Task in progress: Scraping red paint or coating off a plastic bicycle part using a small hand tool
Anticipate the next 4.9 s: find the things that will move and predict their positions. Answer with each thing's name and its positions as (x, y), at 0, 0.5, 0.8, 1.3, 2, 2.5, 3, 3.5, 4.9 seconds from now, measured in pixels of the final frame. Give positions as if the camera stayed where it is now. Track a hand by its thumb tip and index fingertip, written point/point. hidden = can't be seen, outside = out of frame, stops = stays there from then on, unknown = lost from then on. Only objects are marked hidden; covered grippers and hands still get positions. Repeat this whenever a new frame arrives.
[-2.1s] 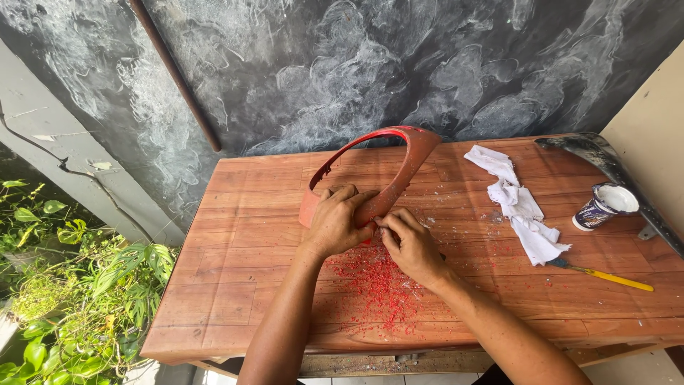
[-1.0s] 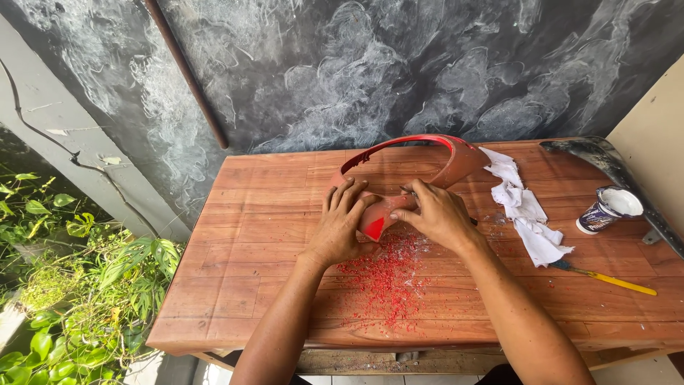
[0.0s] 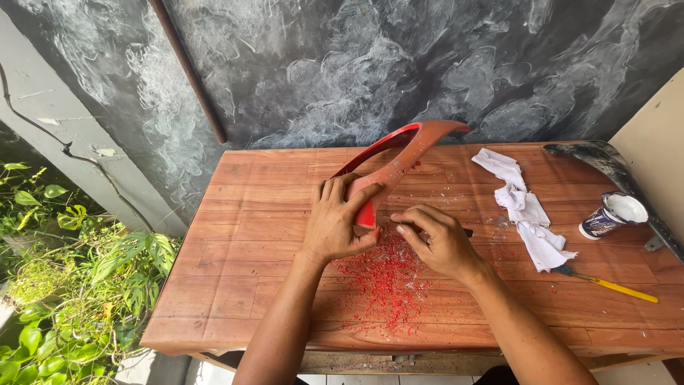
red curved plastic fairing: (395, 169) (402, 178) stops
left hand: (378, 234)/(380, 188) (390, 243)/(385, 199) (390, 244)/(386, 201) (392, 243)/(386, 203) (394, 243)/(386, 199) (392, 243)/(387, 203) (392, 243)/(386, 206) (396, 242)/(389, 199) (396, 242)/(390, 207)
right hand: (400, 226)/(394, 220) (401, 211)/(395, 204) (399, 208)/(397, 203) (398, 208)/(394, 206) (400, 207)/(397, 202) (399, 210)/(396, 205) (397, 212)/(396, 211) (401, 211)/(399, 208) (402, 217)/(398, 214)

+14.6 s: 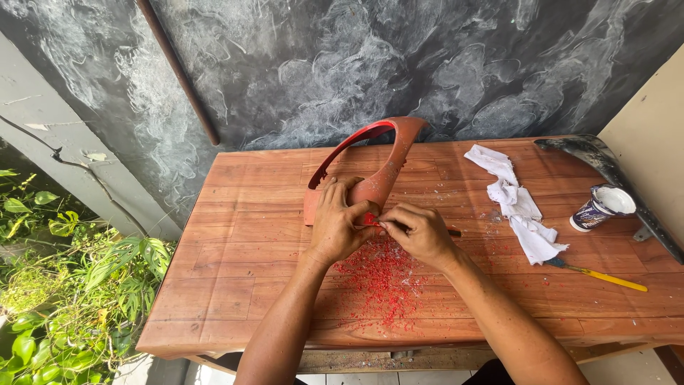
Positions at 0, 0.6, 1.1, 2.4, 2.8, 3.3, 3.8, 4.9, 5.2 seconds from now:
small dark-handled scraper knife: (415, 228) (403, 222) (412, 221) (404, 224) (411, 221) (400, 221) (410, 222) stops
right hand: (387, 220)/(382, 221) (387, 211)/(384, 209) (387, 213)/(383, 213) (385, 212)/(381, 211) (385, 213)/(382, 211) (385, 210)/(381, 206) (383, 213)/(380, 212) stops

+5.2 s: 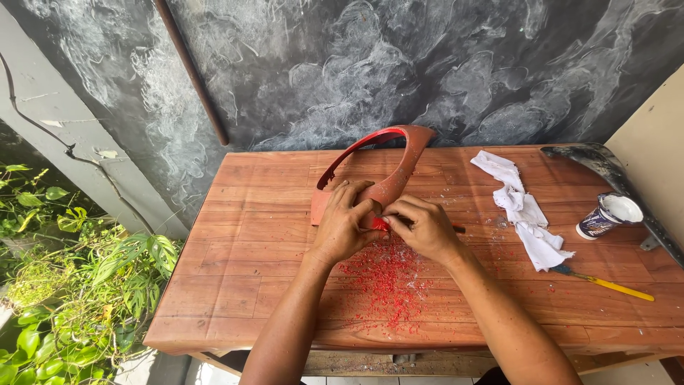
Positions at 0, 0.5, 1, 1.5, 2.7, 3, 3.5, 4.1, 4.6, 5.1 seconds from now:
red curved plastic fairing: (400, 178) (401, 178) (399, 175) (399, 175) (397, 172) (398, 174) (397, 171) (397, 172) (397, 173) (414, 185)
left hand: (385, 235)/(376, 211) (385, 235)/(374, 213) (388, 234)/(382, 204) (386, 233)/(384, 207) (392, 233)/(385, 205) (390, 235)/(386, 202) (392, 233)/(385, 208) (392, 232)/(384, 207) (392, 234)/(385, 213) (392, 249)/(389, 210)
right hand: (389, 216)/(384, 214) (389, 220)/(385, 220) (400, 210)/(396, 207) (395, 213)/(390, 213) (395, 214)/(389, 215) (396, 210)/(391, 210) (394, 214)/(387, 213) (395, 215)/(389, 214) (395, 221)/(388, 221) (416, 204)/(408, 198)

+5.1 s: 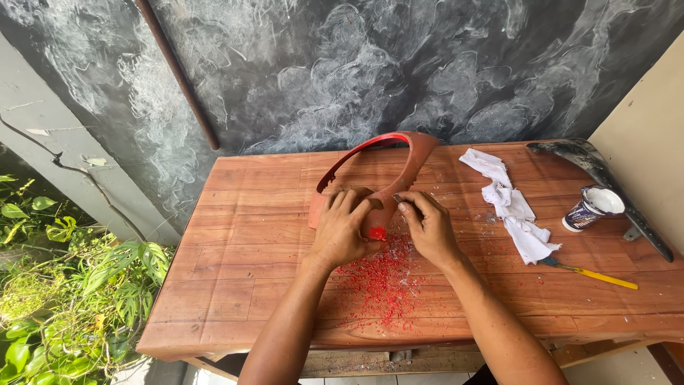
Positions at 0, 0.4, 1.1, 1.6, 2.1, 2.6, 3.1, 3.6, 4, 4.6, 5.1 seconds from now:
red curved plastic fairing: (402, 183) (382, 167) (359, 153) (318, 173) (322, 165) (327, 161) stops
small dark-handled scraper knife: (407, 221) (412, 217) (419, 229) (423, 231) (433, 207) (437, 219) (459, 218) (461, 216) (461, 217) stops
left hand: (384, 247)/(379, 208) (383, 229)/(369, 191) (402, 218)/(372, 170) (396, 219)/(395, 176) (395, 221)/(389, 183) (402, 223)/(394, 187) (407, 219)/(395, 189) (406, 220)/(395, 192) stops
right hand: (405, 201)/(396, 196) (398, 212)/(390, 204) (400, 204)/(393, 193) (408, 205)/(403, 202) (431, 211)/(419, 192) (431, 219)/(423, 202) (422, 218)/(420, 217) (426, 218)/(418, 219) stops

